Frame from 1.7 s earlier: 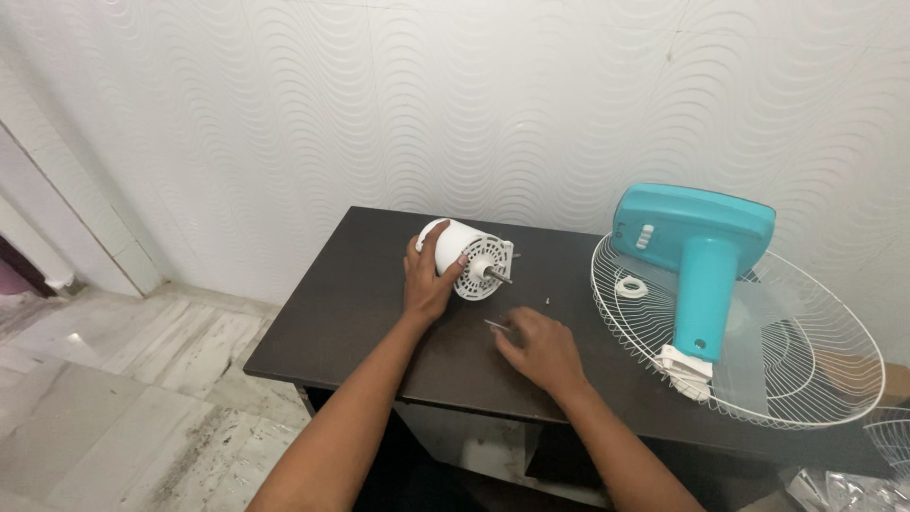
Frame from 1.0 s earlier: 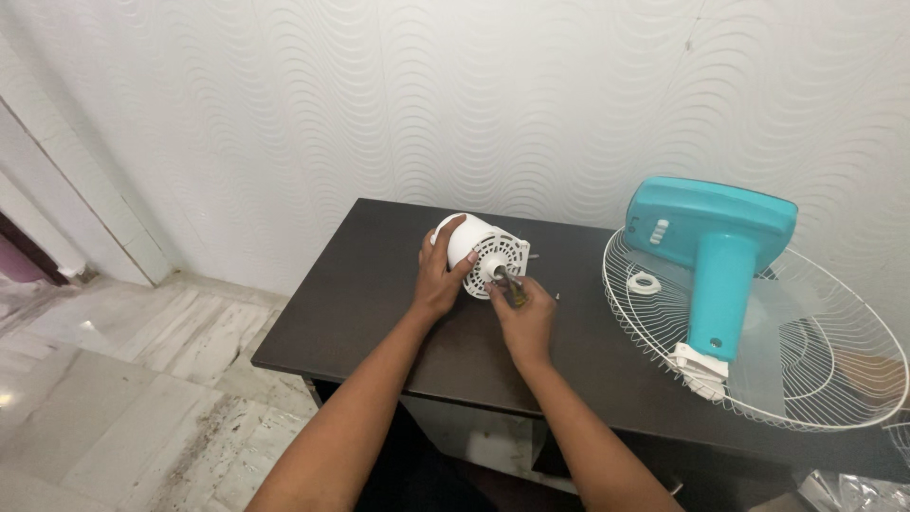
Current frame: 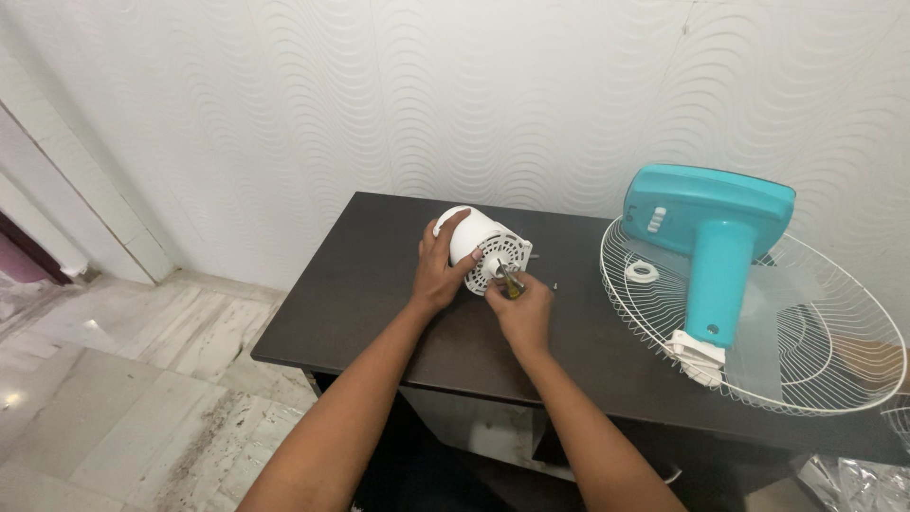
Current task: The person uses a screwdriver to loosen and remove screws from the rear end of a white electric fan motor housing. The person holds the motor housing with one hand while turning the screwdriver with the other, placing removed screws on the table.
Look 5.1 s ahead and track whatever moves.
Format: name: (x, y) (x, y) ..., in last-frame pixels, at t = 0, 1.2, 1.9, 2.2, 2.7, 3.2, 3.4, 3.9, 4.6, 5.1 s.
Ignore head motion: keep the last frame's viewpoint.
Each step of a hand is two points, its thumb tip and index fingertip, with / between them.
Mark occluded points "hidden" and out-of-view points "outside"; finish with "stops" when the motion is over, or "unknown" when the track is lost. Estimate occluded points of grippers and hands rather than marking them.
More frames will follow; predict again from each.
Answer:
yellow-handled screwdriver: (510, 283) (508, 284) (553, 286) (586, 262) (562, 280) (557, 268) (526, 290) (517, 297) (511, 299) (511, 304)
left hand: (480, 256)/(465, 215) (485, 258)/(467, 215) (485, 258)/(459, 212) (489, 263)/(463, 215) (491, 262)/(463, 214) (492, 261)/(462, 213) (492, 259)/(459, 212) (458, 233)/(440, 216) (453, 233)/(427, 210) (439, 228)/(427, 210)
right hand: (490, 286)/(496, 284) (493, 287)/(502, 281) (537, 284)/(537, 276) (572, 270)/(576, 263) (583, 280)/(576, 277) (548, 276)/(555, 263) (520, 296)/(531, 283) (507, 297)/(508, 286) (506, 303)/(508, 291) (505, 305)/(506, 294)

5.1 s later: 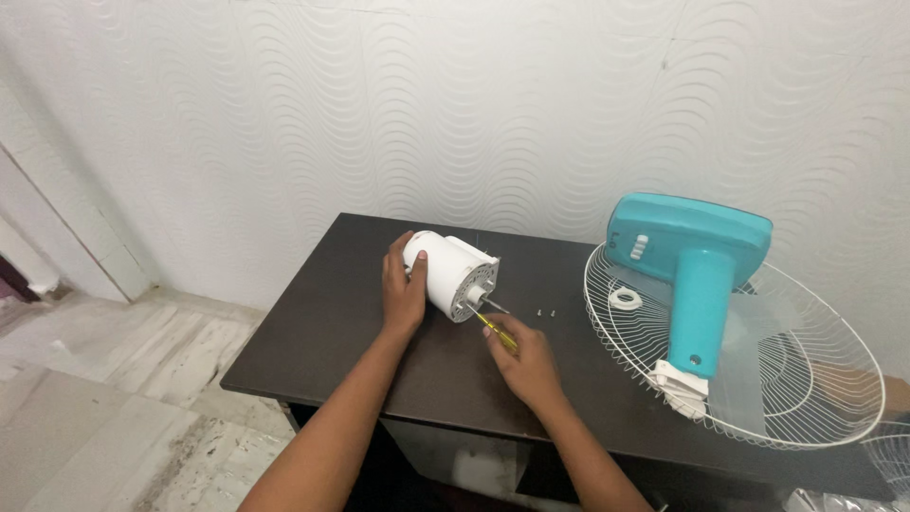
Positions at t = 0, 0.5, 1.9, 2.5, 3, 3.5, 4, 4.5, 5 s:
left hand: (422, 251)/(411, 232) (413, 251)/(408, 238) (476, 276)/(487, 255) (498, 245)/(492, 243) (502, 247)/(488, 254) (502, 248)/(488, 256) (501, 246)/(485, 256) (501, 245)/(479, 259) (507, 248)/(480, 263)

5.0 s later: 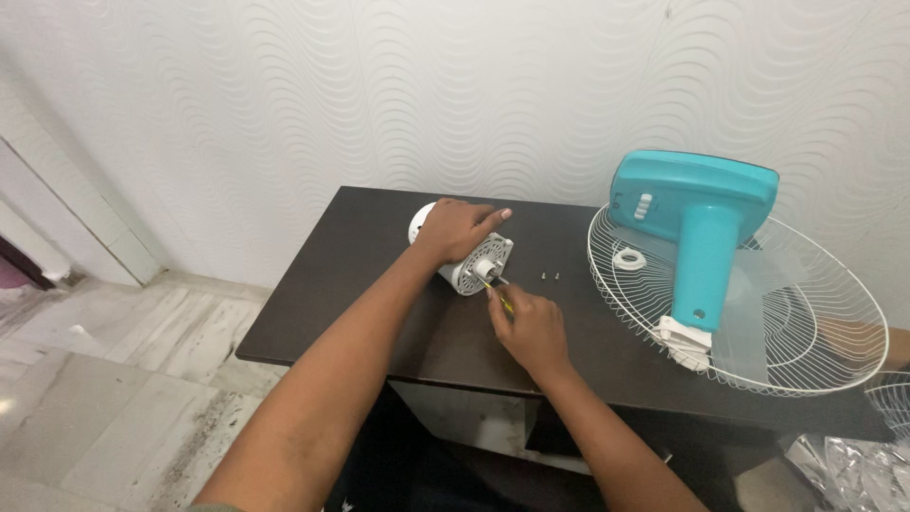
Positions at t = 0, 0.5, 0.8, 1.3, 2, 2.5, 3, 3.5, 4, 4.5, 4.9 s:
left hand: (505, 214)/(480, 232) (506, 213)/(483, 233) (506, 213)/(485, 231) (503, 215)/(486, 229) (502, 221)/(489, 232) (504, 219)/(490, 225) (496, 216)/(484, 221) (452, 253)/(446, 215) (467, 288)/(446, 216) stops

